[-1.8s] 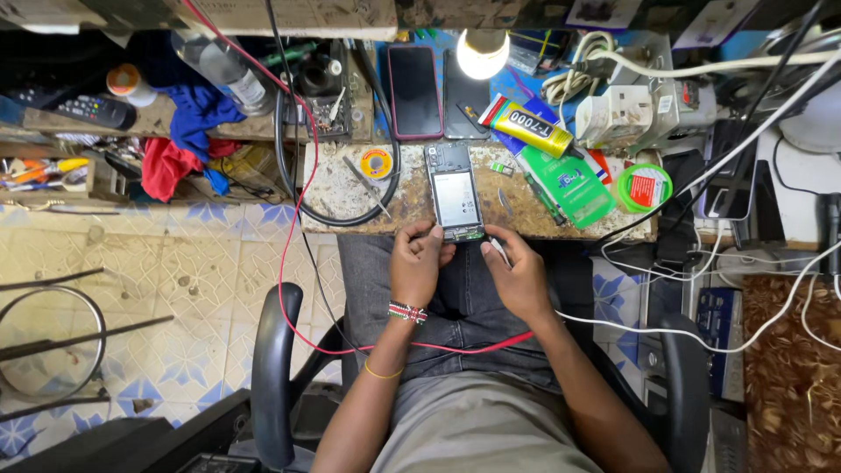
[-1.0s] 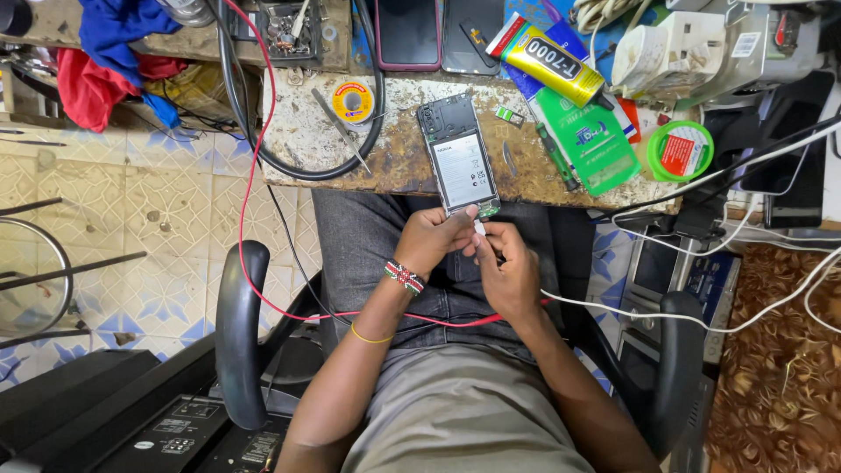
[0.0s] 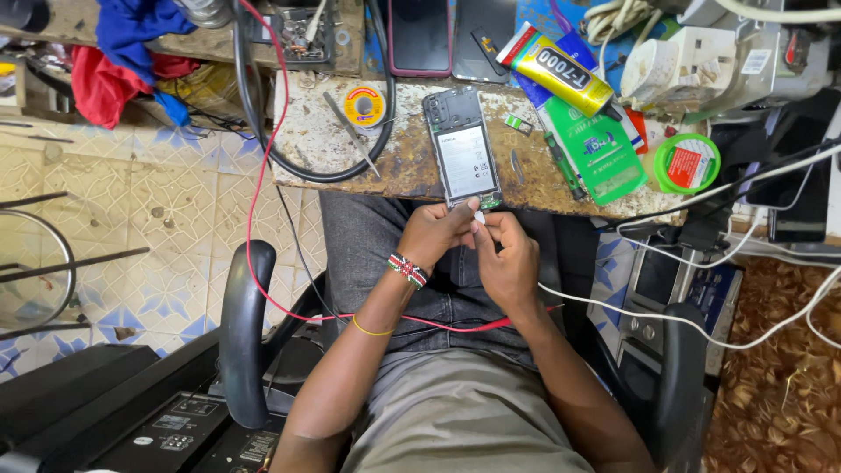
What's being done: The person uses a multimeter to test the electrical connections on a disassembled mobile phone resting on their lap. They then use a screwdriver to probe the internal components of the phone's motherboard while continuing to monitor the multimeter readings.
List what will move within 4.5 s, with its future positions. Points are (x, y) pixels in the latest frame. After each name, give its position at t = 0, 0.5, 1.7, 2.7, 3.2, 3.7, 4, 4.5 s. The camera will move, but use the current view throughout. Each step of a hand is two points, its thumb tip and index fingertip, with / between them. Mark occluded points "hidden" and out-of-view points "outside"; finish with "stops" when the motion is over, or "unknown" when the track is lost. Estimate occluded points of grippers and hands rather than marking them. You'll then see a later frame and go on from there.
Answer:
red multimeter: hidden hidden hidden (345, 116) (393, 114) (405, 106) (377, 116) (370, 120)
red test probe with lead: (497, 325) (480, 328) (477, 363) (469, 361) (469, 336) (466, 351) (472, 354) (453, 358)
left hand: (481, 213)/(474, 233) (397, 309)/(392, 300) unknown
right hand: (478, 230)/(480, 230) (487, 343)/(486, 322) (461, 361)/(462, 356) (460, 361)/(456, 353) (456, 336)/(455, 327) (454, 354)/(450, 344) (462, 355)/(457, 347) (444, 361)/(438, 352)

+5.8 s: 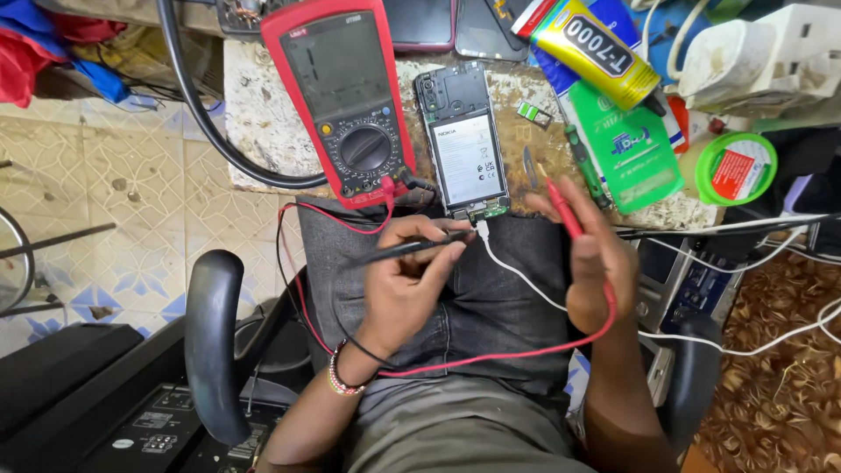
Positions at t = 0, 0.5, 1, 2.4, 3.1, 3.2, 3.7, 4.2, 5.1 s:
red multimeter: (342, 100) (342, 100) (342, 100) (342, 100) (342, 100) (342, 100) (343, 115) (358, 87) (349, 85)
red test probe with lead: (564, 210) (556, 239) (566, 246) (563, 245) (596, 272) (600, 327) (410, 265) (365, 189) (393, 236)
black test probe with lead: (407, 248) (439, 259) (436, 257) (437, 254) (407, 277) (369, 299) (281, 238) (301, 203) (339, 217)
left hand: (463, 255)/(441, 245) (484, 244)/(473, 228) (480, 237)/(473, 224) (480, 236)/(473, 225) (446, 260)/(450, 241) (405, 277)/(418, 248) (314, 193)/(284, 191) (322, 163)/(309, 169) (379, 178)/(357, 171)
right hand: (594, 250)/(564, 191) (524, 235)/(524, 213) (526, 239)/(521, 224) (526, 236)/(520, 223) (566, 247)/(542, 228) (570, 283)/(527, 279) (393, 227)/(377, 200) (360, 157)/(381, 149) (387, 221)/(384, 182)

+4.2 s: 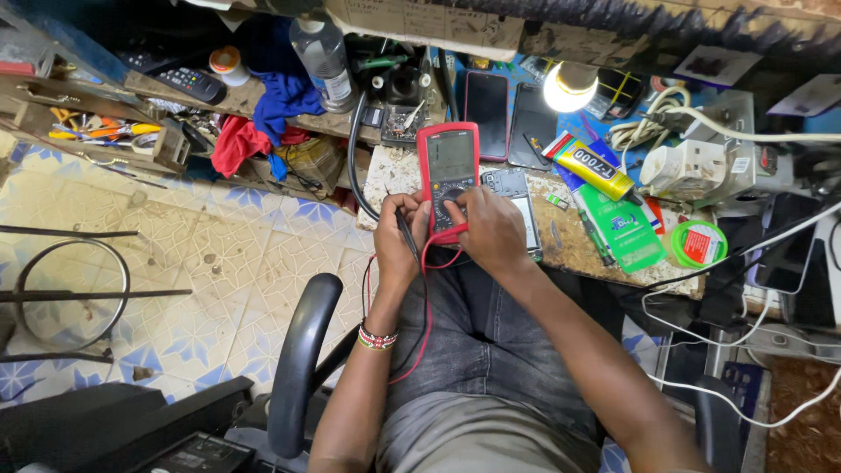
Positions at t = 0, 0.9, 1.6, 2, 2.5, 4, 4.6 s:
red test probe with lead: (449, 233) (464, 266) (460, 274) (458, 275) (461, 276) (592, 281) (590, 279)
black test probe with lead: (407, 236) (435, 242) (443, 237) (445, 236) (448, 232) (500, 288) (501, 288)
left hand: (428, 212)/(417, 216) (463, 221)/(454, 212) (457, 217)/(456, 211) (446, 215)/(451, 219) (461, 214)/(453, 213) (525, 280)/(521, 269) (524, 279)/(520, 268)
right hand: (450, 212)/(464, 208) (460, 256)/(464, 228) (460, 263)/(466, 227) (460, 262)/(466, 226) (460, 259)/(466, 226) (566, 268)/(555, 264) (564, 269)/(553, 262)

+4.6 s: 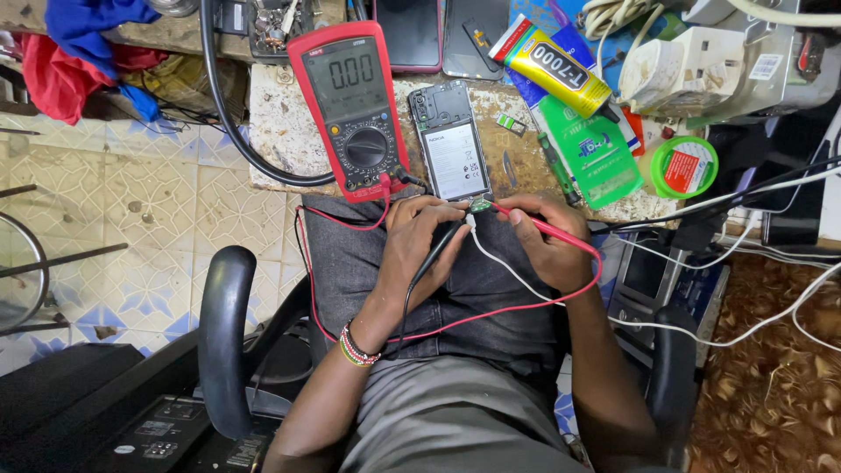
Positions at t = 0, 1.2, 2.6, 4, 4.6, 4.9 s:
disassembled mobile phone: (449, 147) (449, 147) (449, 147) (454, 148) (469, 193) (465, 192)
red test probe with lead: (547, 229) (547, 230) (546, 231) (450, 267) stops
black test probe with lead: (439, 248) (436, 250) (436, 250) (395, 321) stops
green screwdriver: (557, 166) (557, 166) (557, 166) (571, 156) (519, 163) (509, 162)
left hand: (467, 234)/(461, 221) (467, 234)/(462, 221) (468, 233)/(462, 221) (453, 209)/(477, 229) (479, 254)/(489, 270) (482, 216)/(477, 265)
right hand: (515, 217)/(502, 208) (513, 218)/(501, 210) (513, 217)/(503, 208) (584, 180)/(586, 164) (530, 171)/(522, 162) (517, 171)/(514, 162)

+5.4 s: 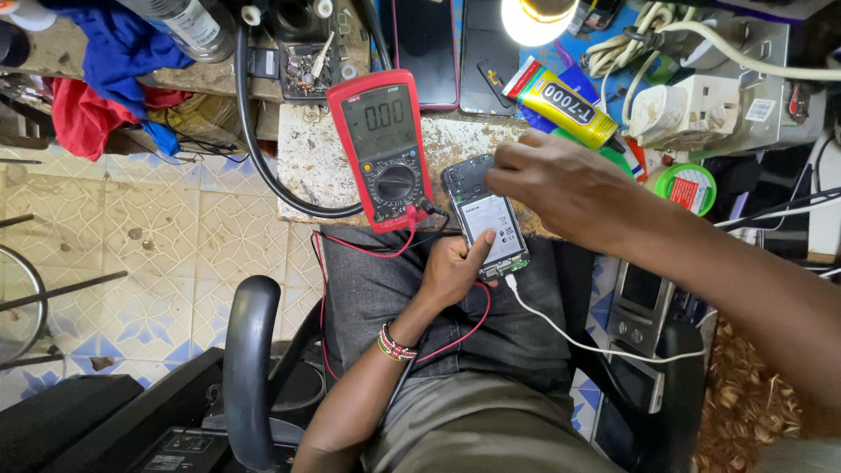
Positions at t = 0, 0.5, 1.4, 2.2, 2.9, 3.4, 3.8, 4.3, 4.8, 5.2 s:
white charging cable: (511, 282) (511, 282) (511, 282) (511, 282) (527, 271) (527, 267) (525, 266) (511, 269) stops
green screwdriver: hidden hidden (555, 182) (607, 269) (524, 308) (518, 301) (520, 300) (563, 249) (524, 170) (520, 161)
left hand: (505, 243)/(488, 286) (499, 244)/(474, 289) (507, 245)/(507, 257) (517, 144)/(507, 159) (484, 275)/(476, 302) (502, 248)/(495, 282) (511, 262)/(505, 277) (511, 263)/(506, 276) (480, 248)/(483, 272) (481, 245)/(483, 272)
right hand: (514, 191)/(494, 194) (504, 194)/(519, 173) (554, 199)/(549, 179) (618, 287)/(606, 265) (509, 288)/(524, 279) (510, 274)/(521, 271) (512, 271)/(520, 275) (563, 265)/(578, 244) (540, 181)/(540, 169) (535, 170)/(536, 162)

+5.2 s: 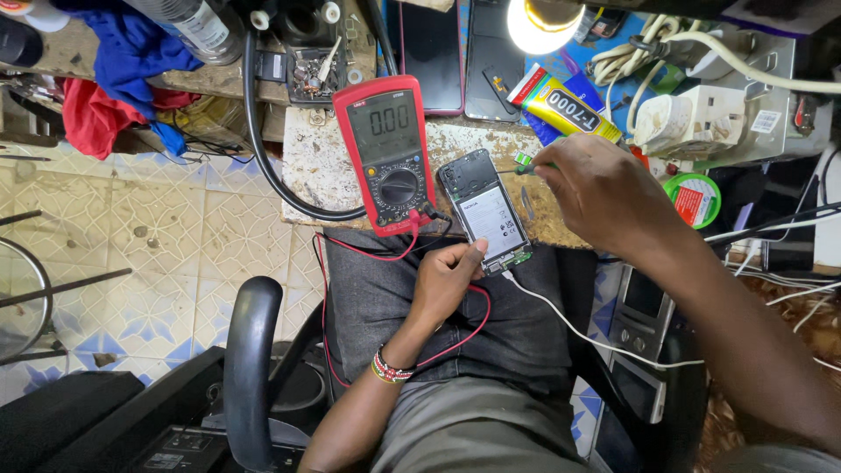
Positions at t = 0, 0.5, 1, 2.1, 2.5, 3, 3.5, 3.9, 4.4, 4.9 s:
green screwdriver: (524, 168) (515, 168) hidden hidden (506, 171) (516, 168) (509, 173) (521, 156) (538, 167) (582, 141)
left hand: (484, 251)/(485, 278) (484, 251)/(485, 276) (472, 254)/(471, 281) (465, 256)/(465, 269) (469, 246)/(472, 205) (378, 190)/(290, 148) (365, 172)/(335, 126) (432, 221)/(432, 195) (497, 209)/(484, 162) (488, 119)/(490, 122)
right hand: (540, 177)/(541, 169) (523, 172)/(565, 175) (495, 168)/(499, 162) (502, 194)/(482, 162) (501, 186)/(514, 162) (514, 189)/(514, 158) (519, 176)/(518, 162) (521, 173)/(526, 158) (537, 183)/(533, 164) (579, 157)/(583, 141)

